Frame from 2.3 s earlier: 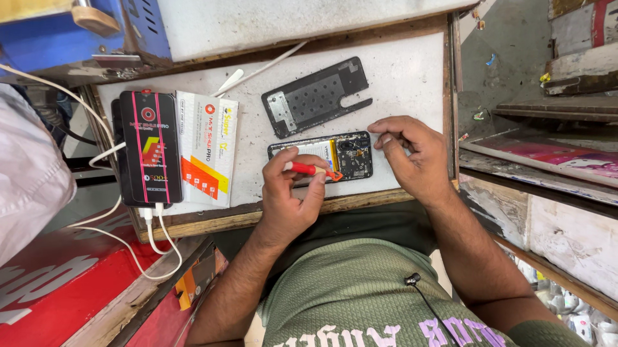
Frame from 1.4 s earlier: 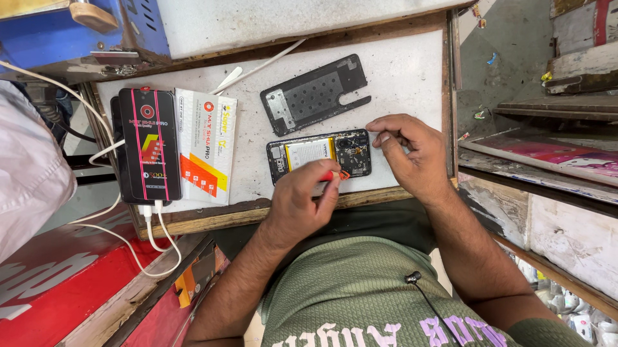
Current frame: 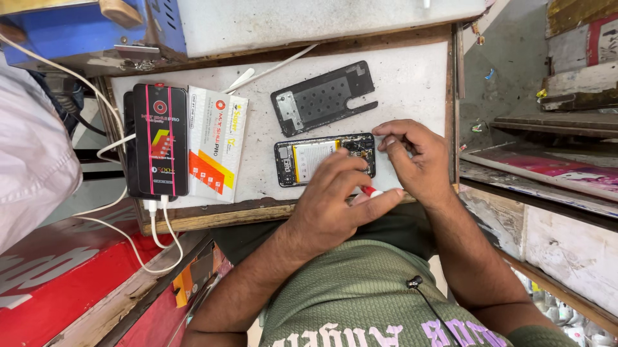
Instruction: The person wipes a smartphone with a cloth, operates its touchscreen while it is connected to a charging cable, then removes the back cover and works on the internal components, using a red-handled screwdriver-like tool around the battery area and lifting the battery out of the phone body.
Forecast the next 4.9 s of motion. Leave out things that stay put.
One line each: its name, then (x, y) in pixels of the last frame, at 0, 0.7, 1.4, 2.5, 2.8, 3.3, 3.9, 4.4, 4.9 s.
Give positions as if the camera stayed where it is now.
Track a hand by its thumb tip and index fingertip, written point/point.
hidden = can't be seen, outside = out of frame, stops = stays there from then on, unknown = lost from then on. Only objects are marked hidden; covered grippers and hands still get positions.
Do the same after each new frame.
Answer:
red-handled screwdriver: (367, 190) (371, 187) (374, 188) (350, 162) (282, 117) (259, 116) (267, 122) (295, 136) (318, 133)
left hand: (374, 196)/(403, 195) (378, 198)/(411, 195) (382, 201)/(413, 199) (344, 173)/(350, 155) (291, 135)/(274, 103) (268, 113)/(244, 99) (275, 119)/(245, 91) (297, 133)/(273, 106) (319, 132)/(302, 107)
right hand: (391, 138)/(381, 129) (394, 138)/(384, 130) (395, 138)/(386, 130) (391, 139)/(382, 129) (357, 172)/(354, 141) (357, 178)/(357, 139) (395, 141)/(391, 121) (395, 140)/(389, 123) (394, 143)/(389, 126)

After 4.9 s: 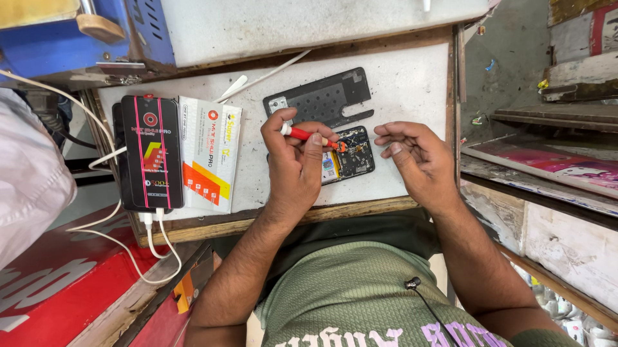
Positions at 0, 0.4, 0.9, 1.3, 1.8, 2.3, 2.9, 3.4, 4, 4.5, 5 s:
red-handled screwdriver: (315, 138) (314, 139) (312, 139) (313, 144) (316, 144) (313, 145) (337, 153) hidden hidden hidden hidden
left hand: (316, 136)/(298, 111) (315, 136)/(298, 113) (313, 136)/(295, 113) (316, 141)/(296, 119) (321, 143)/(301, 122) (319, 145)/(300, 124) (343, 159)/(341, 142) (349, 156)/(383, 139) (356, 155)/(387, 129) stops
right hand: (394, 146)/(388, 128) (394, 146)/(388, 129) (393, 146)/(387, 129) (393, 145)/(387, 129) (389, 146)/(382, 129) (373, 160)/(355, 149) (388, 144)/(378, 139) (388, 143)/(377, 135) stops

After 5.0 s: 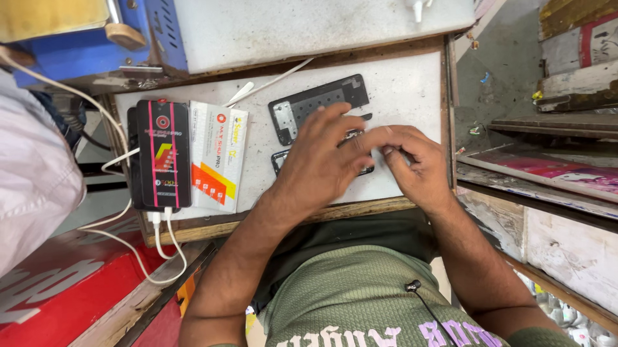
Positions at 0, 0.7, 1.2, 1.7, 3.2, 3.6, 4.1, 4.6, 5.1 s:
red-handled screwdriver: hidden (317, 141) (212, 107) (95, 96) (424, 107) (403, 104) (394, 97) stops
black phone back cover: (320, 107) (320, 107) (320, 107) (320, 107) (320, 107) (320, 107) (320, 107) (313, 78) (316, 87)
left hand: (358, 157)/(386, 133) (327, 143)/(303, 109) (219, 108)/(212, 94) (102, 102)/(74, 82) (302, 168)/(293, 145) (297, 174)/(286, 149) (297, 139)/(286, 110) (311, 111)/(300, 103) (314, 120)/(302, 81)
right hand: (389, 148)/(378, 137) (385, 148)/(377, 139) (386, 147)/(378, 138) (389, 147)/(379, 138) (444, 117)/(448, 110) (410, 125)/(414, 108) (382, 157)/(382, 138) (383, 89)/(396, 46) (344, 82)/(345, 39)

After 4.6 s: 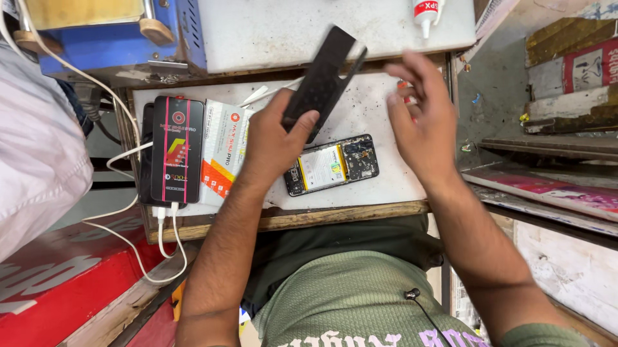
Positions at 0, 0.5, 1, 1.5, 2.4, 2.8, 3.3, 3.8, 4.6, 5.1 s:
black phone back cover: (323, 85) (326, 94) (328, 98) (332, 97) (336, 92) (337, 92) (337, 91) (336, 89) stops
left hand: (318, 116)/(307, 109) (321, 125)/(310, 88) (322, 129)/(316, 99) (319, 122)/(315, 97) (324, 120)/(317, 97) stops
right hand: (388, 99)/(402, 59) (350, 91)/(354, 51) (357, 86)/(357, 64) (363, 79)/(357, 74) (363, 81)/(356, 72) (364, 82)/(357, 73) (365, 81)/(358, 71) (356, 84)/(351, 63) (350, 84)/(342, 65) (350, 89)/(342, 69)

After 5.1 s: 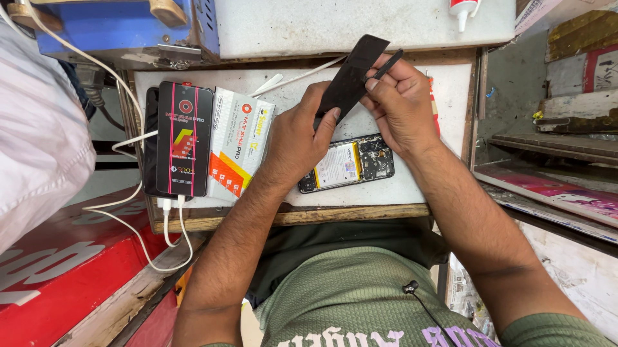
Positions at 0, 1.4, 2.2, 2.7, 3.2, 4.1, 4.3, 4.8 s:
black phone back cover: (351, 80) (355, 83) (349, 79) (345, 79) (373, 85) (373, 89) (374, 90) (368, 80)
left hand: (338, 112)/(331, 86) (340, 113)/(332, 86) (337, 111)/(331, 86) (315, 94)/(329, 76) (345, 112)/(344, 90) stops
right hand: (368, 82)/(362, 59) (372, 78)/(364, 70) (390, 69)/(376, 57) (378, 70)/(361, 69) (392, 76)/(383, 68) (387, 82)/(387, 76) (389, 81)/(389, 79) (410, 68)/(416, 43)

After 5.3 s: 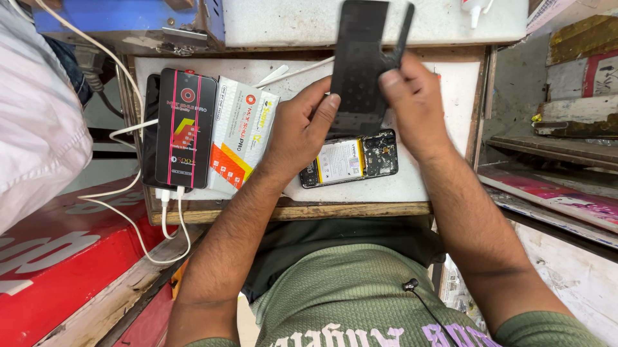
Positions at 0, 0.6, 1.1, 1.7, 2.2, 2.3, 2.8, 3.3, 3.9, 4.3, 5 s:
black phone back cover: (365, 66) (389, 54) (385, 59) (379, 68) (378, 65) (379, 66) (398, 52) (387, 64) (388, 73) stops
left hand: (336, 98)/(342, 79) (333, 97)/(333, 95) (328, 96)/(328, 95) (325, 100)/(330, 101) (321, 101)/(329, 101) (321, 102)/(329, 99) (316, 98)/(328, 84) (312, 87)/(325, 83) (310, 95)/(327, 89) stops
right hand: (391, 72)/(380, 70) (394, 67)/(384, 70) (368, 87)/(367, 99) (361, 94)/(362, 109) (361, 95)/(363, 110) (362, 94)/(363, 109) (377, 79)/(367, 89) (366, 92)/(355, 95) stops

